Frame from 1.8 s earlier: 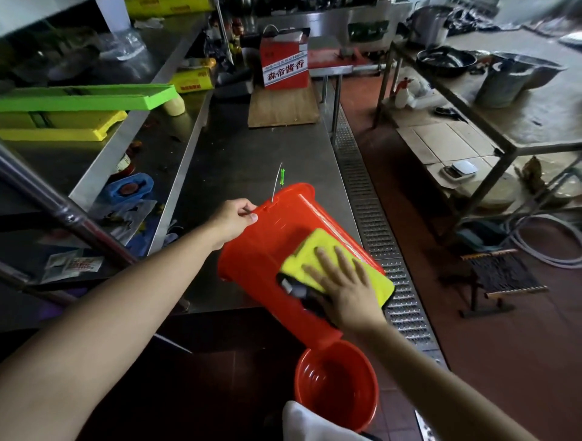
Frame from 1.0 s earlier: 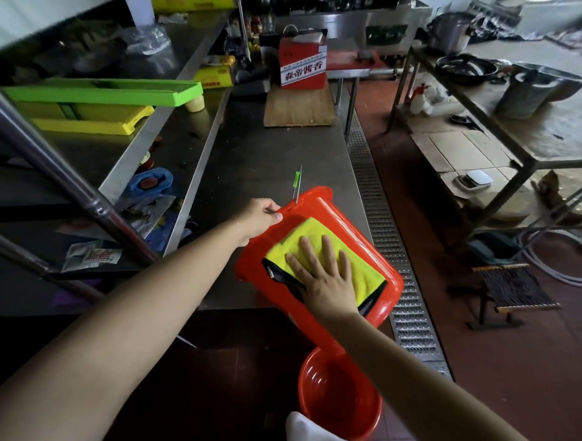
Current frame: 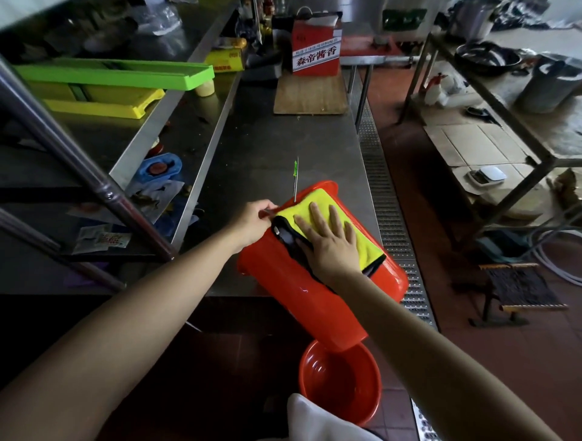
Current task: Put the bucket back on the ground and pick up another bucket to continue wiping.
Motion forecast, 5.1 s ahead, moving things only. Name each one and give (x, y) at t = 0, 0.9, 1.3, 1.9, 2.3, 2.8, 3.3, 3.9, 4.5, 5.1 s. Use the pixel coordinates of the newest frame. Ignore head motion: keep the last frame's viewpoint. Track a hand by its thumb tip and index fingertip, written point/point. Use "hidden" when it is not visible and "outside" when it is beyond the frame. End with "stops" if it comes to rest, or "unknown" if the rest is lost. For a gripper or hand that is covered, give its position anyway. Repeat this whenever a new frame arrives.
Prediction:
red plastic bucket with wire handle: (320, 264) (312, 271) (317, 275) (328, 274) (346, 243) (346, 254) (343, 254) (334, 268) stops
yellow cloth with dark edging: (326, 234) (322, 246) (356, 293) (331, 263) (344, 238) (346, 232) (357, 213) (353, 241) (338, 256) (345, 269)
left hand: (270, 218)/(280, 216) (252, 241)/(253, 237) (285, 220)/(288, 202) (311, 195)/(307, 193) (311, 195)/(306, 190) (316, 191)/(315, 186) (312, 195)/(312, 187) (307, 203)/(311, 196) stops
right hand: (297, 238)/(299, 215) (296, 259)/(294, 232) (332, 312)/(327, 280) (304, 280)/(302, 250) (317, 252)/(313, 226) (322, 240)/(316, 217) (346, 197)/(347, 183) (333, 239)/(331, 218) (314, 278)/(310, 248) (321, 289)/(318, 259)

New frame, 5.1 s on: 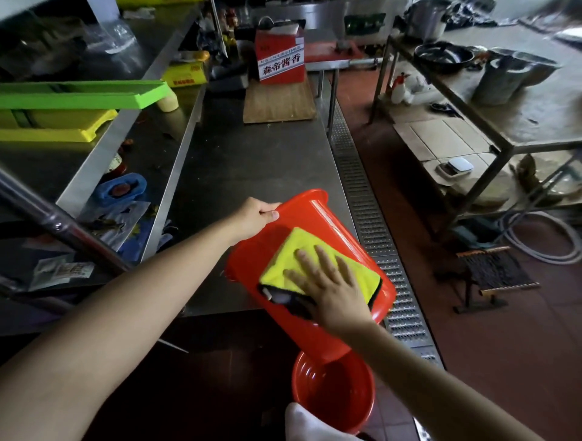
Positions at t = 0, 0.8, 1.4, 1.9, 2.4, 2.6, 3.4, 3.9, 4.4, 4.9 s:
red plastic bucket with wire handle: (309, 273) (310, 270) (316, 270) (312, 269) (313, 273) (311, 271) (300, 282) (300, 294) (300, 294) (295, 296)
yellow cloth with dark edging: (318, 275) (356, 269) (327, 285) (330, 282) (311, 239) (331, 270) (337, 283) (298, 252) (350, 306) (336, 316)
left hand: (278, 214)/(279, 204) (291, 205)/(292, 196) (293, 205)/(292, 199) (288, 208)/(290, 202) (281, 210)/(284, 204) (280, 214)/(282, 206) (254, 237)/(257, 225) (235, 258)/(232, 250) (240, 269)/(245, 257) (288, 207)/(280, 219)
right hand: (297, 299)/(291, 269) (355, 284)/(362, 256) (307, 312)/(303, 270) (314, 311)/(311, 271) (288, 249)/(289, 222) (316, 292)/(313, 258) (327, 306)/(319, 269) (278, 261)/(278, 234) (340, 331)/(333, 295) (322, 342)/(316, 305)

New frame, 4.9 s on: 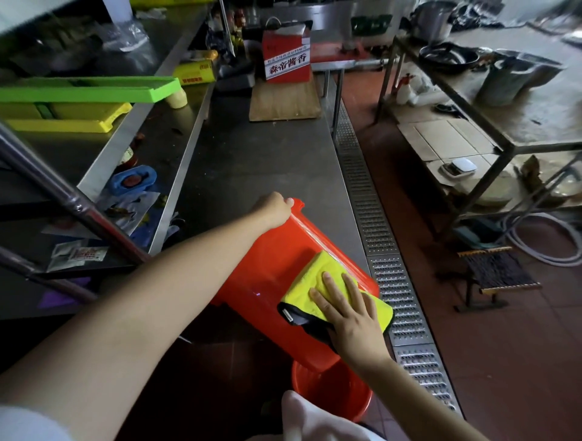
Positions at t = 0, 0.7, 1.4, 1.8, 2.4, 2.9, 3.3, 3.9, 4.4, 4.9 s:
red plastic bucket with wire handle: (296, 282) (301, 260) (309, 245) stops
yellow cloth with dark edging: (334, 300) (296, 236) (294, 234) (301, 231) (319, 219) (342, 204) (320, 233) (342, 240) (330, 276) (359, 273)
left hand: (290, 198)/(282, 209) (264, 207)/(269, 200) (279, 187)/(282, 183) (280, 193)/(282, 185) (276, 194)/(279, 189) stops
right hand: (319, 325)/(314, 289) (282, 254)/(276, 225) (277, 253)/(271, 223) (287, 252)/(281, 222) (298, 236)/(298, 212) (335, 198)/(341, 191) (305, 255)/(301, 226) (331, 254)/(329, 228) (323, 300)/(305, 277) (340, 299)/(340, 266)

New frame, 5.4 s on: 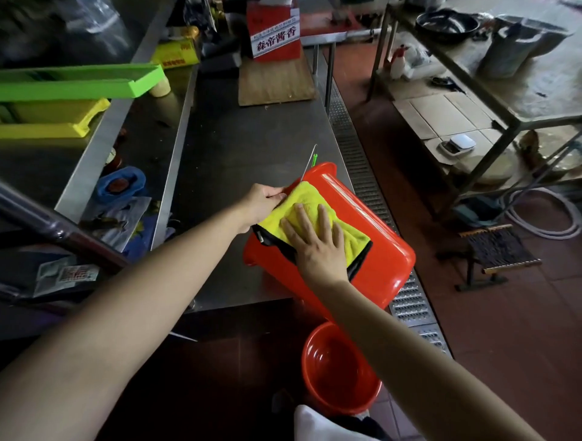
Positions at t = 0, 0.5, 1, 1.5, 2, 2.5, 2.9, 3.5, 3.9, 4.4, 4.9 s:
red plastic bucket with wire handle: (327, 246) (327, 246) (323, 248) (324, 253) (319, 254) (319, 245) (334, 247) (324, 231) (329, 216) (326, 247) (317, 248)
yellow cloth with dark edging: (309, 229) (350, 248) (375, 269) (326, 215) (370, 253) (361, 226) (387, 245) (401, 244) (405, 225) (338, 196) (313, 206)
left hand: (284, 196)/(289, 192) (285, 200)/(285, 191) (275, 210)/(274, 199) (267, 216)/(261, 208) (259, 222)/(256, 209) (262, 218)/(257, 206) (295, 236)/(280, 208) (395, 295)/(366, 247) (377, 247)/(353, 188) (306, 222)/(298, 220) (297, 264)/(274, 228)
right hand: (298, 248)/(288, 218) (334, 268)/(326, 238) (359, 297)/(355, 262) (312, 227)/(306, 203) (358, 270)/(350, 243) (347, 240)/(341, 218) (379, 262)/(373, 237) (409, 253)/(400, 230) (411, 236)/(407, 211) (331, 209)/(319, 188) (282, 222)/(285, 200)

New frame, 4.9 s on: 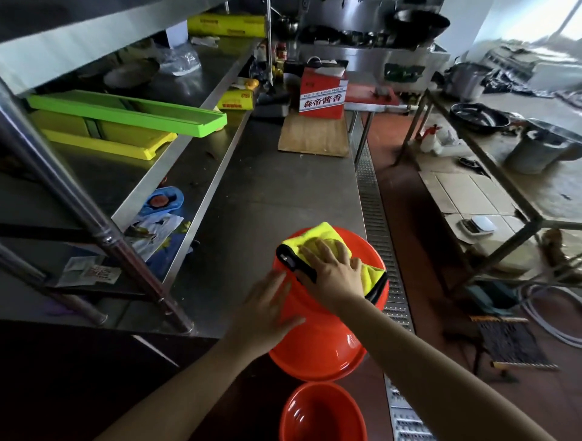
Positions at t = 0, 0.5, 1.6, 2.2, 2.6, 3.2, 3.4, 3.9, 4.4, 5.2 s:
red plastic bucket with wire handle: (326, 302) (321, 294) (325, 294) (329, 297) (331, 297) (334, 296) (331, 290) (337, 284) (336, 291) (322, 295)
yellow cloth with dark edging: (329, 260) (360, 247) (365, 254) (338, 272) (343, 283) (348, 292) (344, 271) (377, 247) (355, 299) (327, 232)
left hand: (304, 314)/(289, 273) (309, 318)/(288, 279) (314, 317)/(294, 277) (317, 317)/(296, 281) (320, 319)/(297, 273) (324, 319)/(298, 268) (324, 313)/(298, 264) (325, 310)/(297, 267) (324, 312)/(287, 263) (319, 321)/(310, 281)
right hand: (297, 269)/(304, 248) (342, 248)/(343, 239) (357, 253)/(355, 240) (326, 275)/(321, 266) (326, 288)/(320, 279) (319, 300)/(314, 281) (318, 278)/(306, 263) (361, 241)/(351, 234) (339, 316)/(325, 291) (302, 237)/(287, 234)

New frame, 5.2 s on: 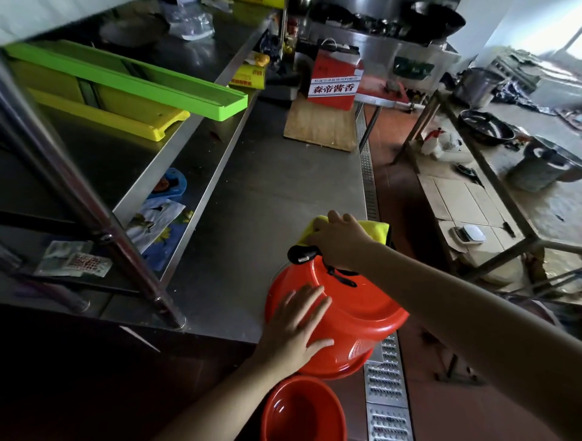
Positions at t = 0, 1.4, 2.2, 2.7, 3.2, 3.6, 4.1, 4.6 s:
red plastic bucket with wire handle: (335, 307) (344, 299) (340, 290) (340, 290) (335, 306) (340, 302) (368, 268) (360, 321)
yellow cloth with dark edging: (344, 239) (363, 322) (242, 312) (229, 319) (248, 338) stops
left hand: (334, 339)/(327, 295) (310, 321)/(320, 285) (188, 354)/(194, 329) (200, 327)/(207, 306) (312, 266)/(310, 241) (343, 290)/(314, 238) (359, 281)/(318, 228) (345, 304)/(321, 290)
right hand: (321, 244)/(303, 238) (360, 337)/(351, 305) (237, 318)/(232, 295) (230, 290)/(236, 280) (353, 245)/(365, 226) (384, 295)/(414, 255) (413, 265)/(429, 247) (400, 296)/(405, 282)

